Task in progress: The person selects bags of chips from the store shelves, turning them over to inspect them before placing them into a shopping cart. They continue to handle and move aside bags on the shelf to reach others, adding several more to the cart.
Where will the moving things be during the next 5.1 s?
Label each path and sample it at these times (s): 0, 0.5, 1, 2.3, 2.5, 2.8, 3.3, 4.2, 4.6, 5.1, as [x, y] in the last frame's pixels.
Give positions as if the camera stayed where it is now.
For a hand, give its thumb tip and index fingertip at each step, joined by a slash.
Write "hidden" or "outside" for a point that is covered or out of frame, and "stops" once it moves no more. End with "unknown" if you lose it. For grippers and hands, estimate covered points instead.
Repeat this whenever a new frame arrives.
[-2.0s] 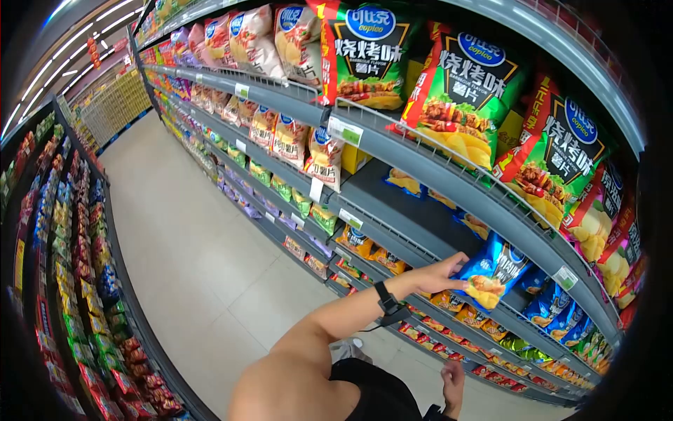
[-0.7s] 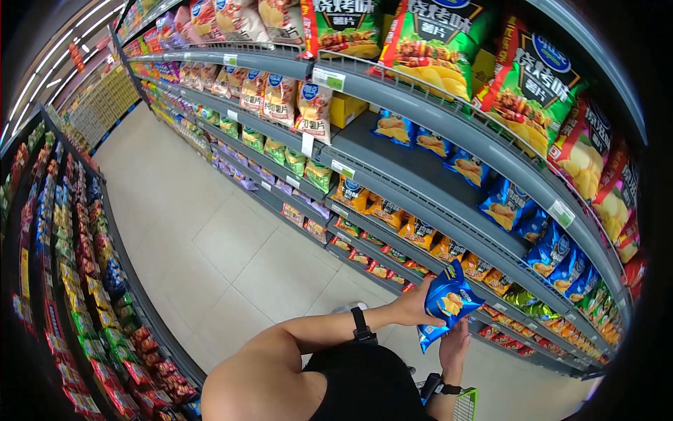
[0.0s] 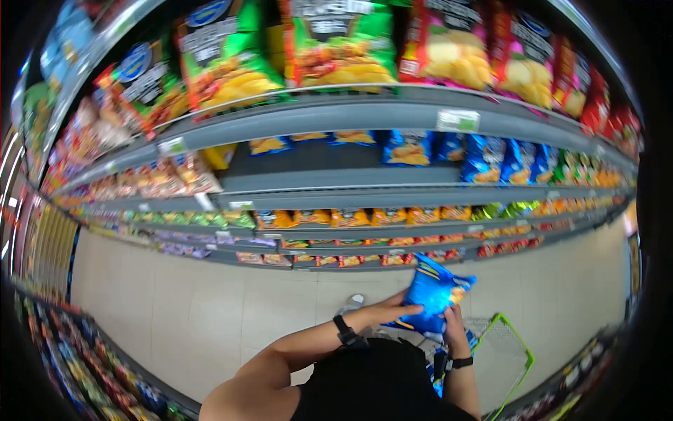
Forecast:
blue chip bag: [434, 296] [440, 280] [429, 276] [453, 399] [451, 392] [452, 379] hidden hidden hidden hidden
blue chip bag: [408, 148] [408, 148] [408, 148] [408, 148] [408, 148] [408, 148] [409, 149] [387, 162] [447, 228] [475, 276]
left hand: [422, 307]/[426, 284] [428, 300]/[432, 266] [424, 274]/[434, 253] [458, 329]/[460, 328] [457, 327]/[460, 325] [458, 302]/[460, 299] [414, 166]/[393, 137] [385, 169]/[375, 153] [412, 239]/[417, 216] [446, 289]/[458, 255]
right hand: [444, 308]/[444, 298] [426, 309]/[441, 285] [424, 293]/[431, 277] [451, 393]/[440, 407] [446, 385]/[436, 397] [441, 375]/[440, 388] [496, 358]/[500, 365] [505, 330]/[497, 331] [440, 279]/[465, 237] [475, 289]/[480, 275]

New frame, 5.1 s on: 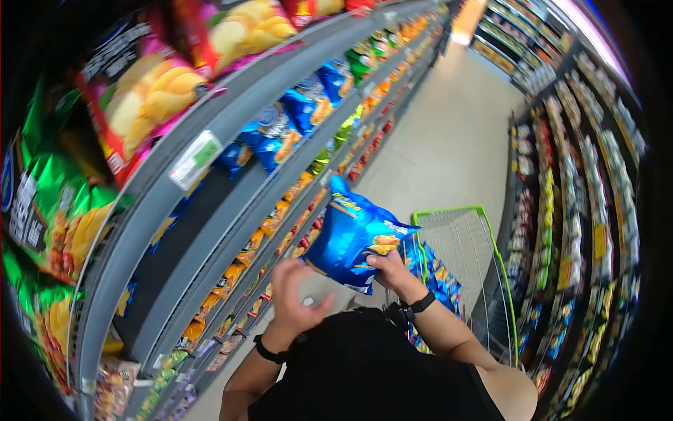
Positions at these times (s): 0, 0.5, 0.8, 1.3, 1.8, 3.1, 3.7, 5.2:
blue chip bag: [355, 238] [359, 237] [375, 249] [361, 261] [383, 248] [416, 260] [379, 255] [373, 256]
left hand: [337, 295]/[315, 264] [358, 271]/[337, 237] [359, 282]/[351, 241] [366, 281]/[341, 234] [388, 286]/[367, 236] [401, 269]/[400, 244] [385, 256]/[362, 231] [381, 259]/[354, 231]
right hand: [363, 259]/[357, 240] [379, 262]/[387, 238] [393, 258]/[392, 236] [381, 256]/[378, 256] [378, 276]/[394, 243] [429, 260]/[421, 246] [400, 270]/[398, 256] [392, 264]/[395, 255]

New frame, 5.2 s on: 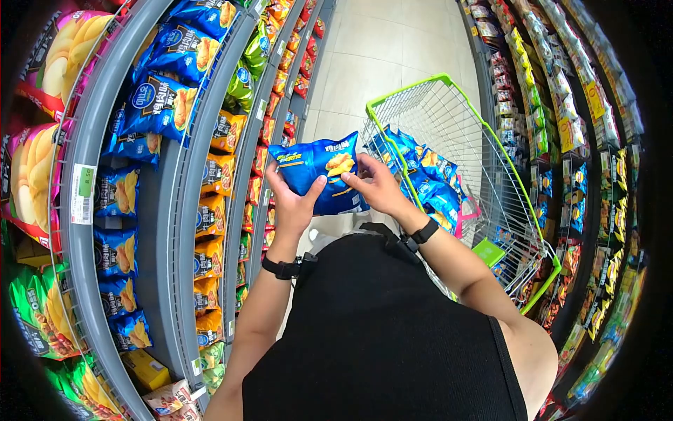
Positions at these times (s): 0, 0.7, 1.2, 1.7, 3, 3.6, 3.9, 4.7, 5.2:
blue chip bag: [319, 176] [328, 163] [328, 162] [327, 165] [342, 160] [430, 149] [428, 166] hidden hidden
blue chip bag: [158, 106] [158, 106] [158, 106] [158, 106] [158, 106] [158, 106] [158, 106] [157, 104] [143, 142]
left hand: [324, 178]/[283, 157] [336, 191]/[308, 161] [336, 189]/[305, 160] [335, 191]/[301, 163] [347, 184]/[323, 156] [320, 192]/[305, 174] [281, 191]/[268, 179] [176, 117]/[153, 129] [157, 157]/[132, 165]
right hand: [343, 178]/[345, 164] [350, 163]/[354, 162] [353, 166]/[357, 162] [356, 167]/[353, 156] [364, 190]/[360, 168] [425, 156]/[420, 160] [419, 177]/[426, 179] [415, 188]/[414, 192] [425, 182]/[422, 186]

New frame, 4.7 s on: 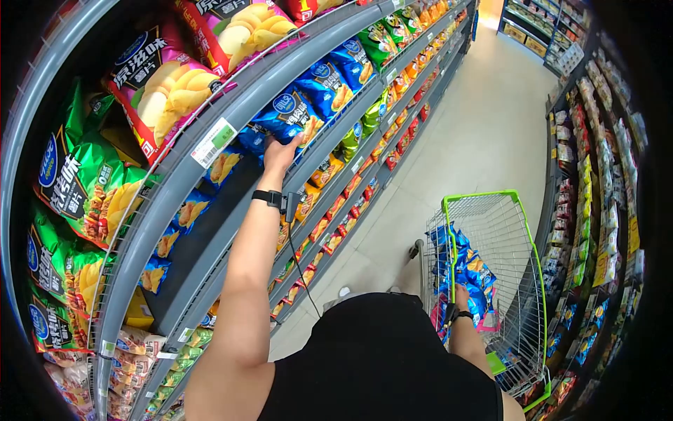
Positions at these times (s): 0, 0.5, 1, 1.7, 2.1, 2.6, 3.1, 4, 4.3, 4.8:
blue chip bag: [289, 116] [269, 139] [295, 196] [330, 211] [371, 215] [422, 240] [361, 228] [426, 216] [472, 218] [480, 281]
left hand: [301, 136]/[274, 133] [274, 157]/[247, 150] [288, 213]/[267, 193] [325, 245]/[298, 215] [360, 270]/[354, 232] [380, 259]/[385, 232] [341, 244]/[345, 228] [415, 243]/[403, 215] [459, 237]/[453, 216] [487, 247]/[493, 235]
right hand: [454, 283]/[452, 287] [465, 281]/[461, 283] [453, 216]/[451, 219] [340, 247]/[352, 203] [386, 235]/[397, 212] [426, 260]/[412, 246] [379, 249]/[372, 243] [431, 240]/[437, 224] [471, 233]/[461, 227] [489, 286]/[481, 288]

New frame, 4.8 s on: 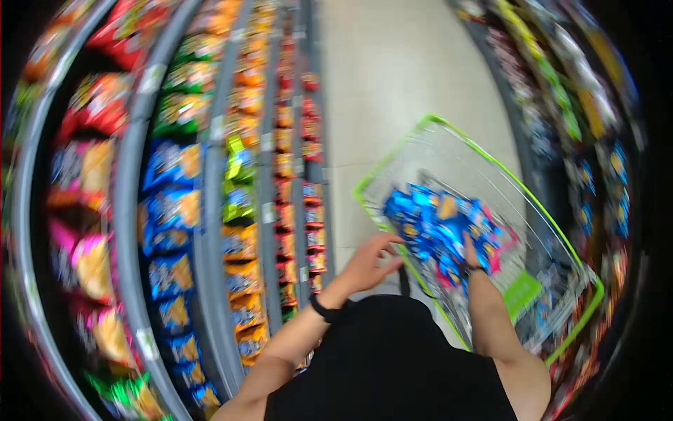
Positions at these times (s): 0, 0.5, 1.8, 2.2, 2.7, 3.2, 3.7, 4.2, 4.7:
blue chip bag: [168, 276] [168, 276] [195, 287] [273, 238] [236, 251] [251, 260] [267, 244] [284, 249] [298, 248]
left hand: [398, 261]/[400, 241] [193, 286]/[184, 288] [210, 308]/[184, 293] [252, 268]/[232, 248] [248, 275]/[226, 240] [236, 277]/[245, 247] [258, 275]/[260, 248] [272, 279]/[273, 252] [279, 268]/[284, 248]
right hand: [467, 233]/[463, 231] [438, 210]/[441, 215] [294, 221]/[295, 211] [285, 236]/[283, 233] [269, 272]/[257, 249] [271, 283]/[270, 254] [282, 254]/[285, 242] [299, 241]/[295, 232] [314, 232]/[303, 234]

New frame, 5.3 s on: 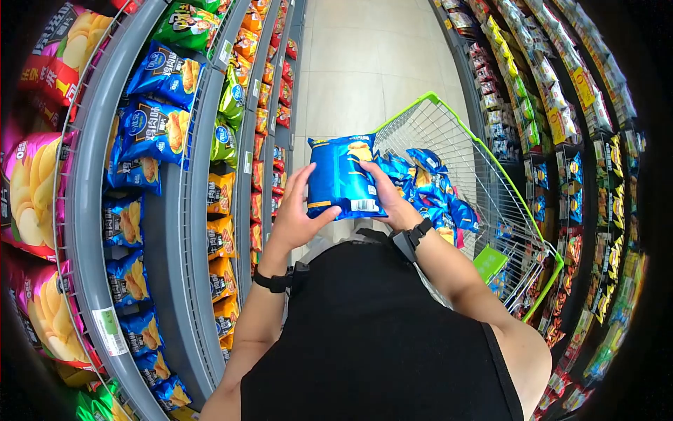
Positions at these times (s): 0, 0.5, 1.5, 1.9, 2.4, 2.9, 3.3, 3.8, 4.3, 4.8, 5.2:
blue chip bag: [345, 177] [398, 168] hidden hidden hidden hidden hidden hidden hidden hidden hidden
blue chip bag: hidden hidden hidden hidden hidden hidden [144, 201] [191, 211] [280, 190] [334, 175] [328, 178]
left hand: [338, 211]/[314, 167] [343, 220]/[338, 189] [234, 343]/[300, 280] outside/[254, 407] outside/[241, 403] unknown
right hand: [360, 162]/[342, 168] [416, 159]/[404, 158] [410, 157]/[409, 160] [315, 142]/[316, 142] [128, 171]/[131, 188] unknown

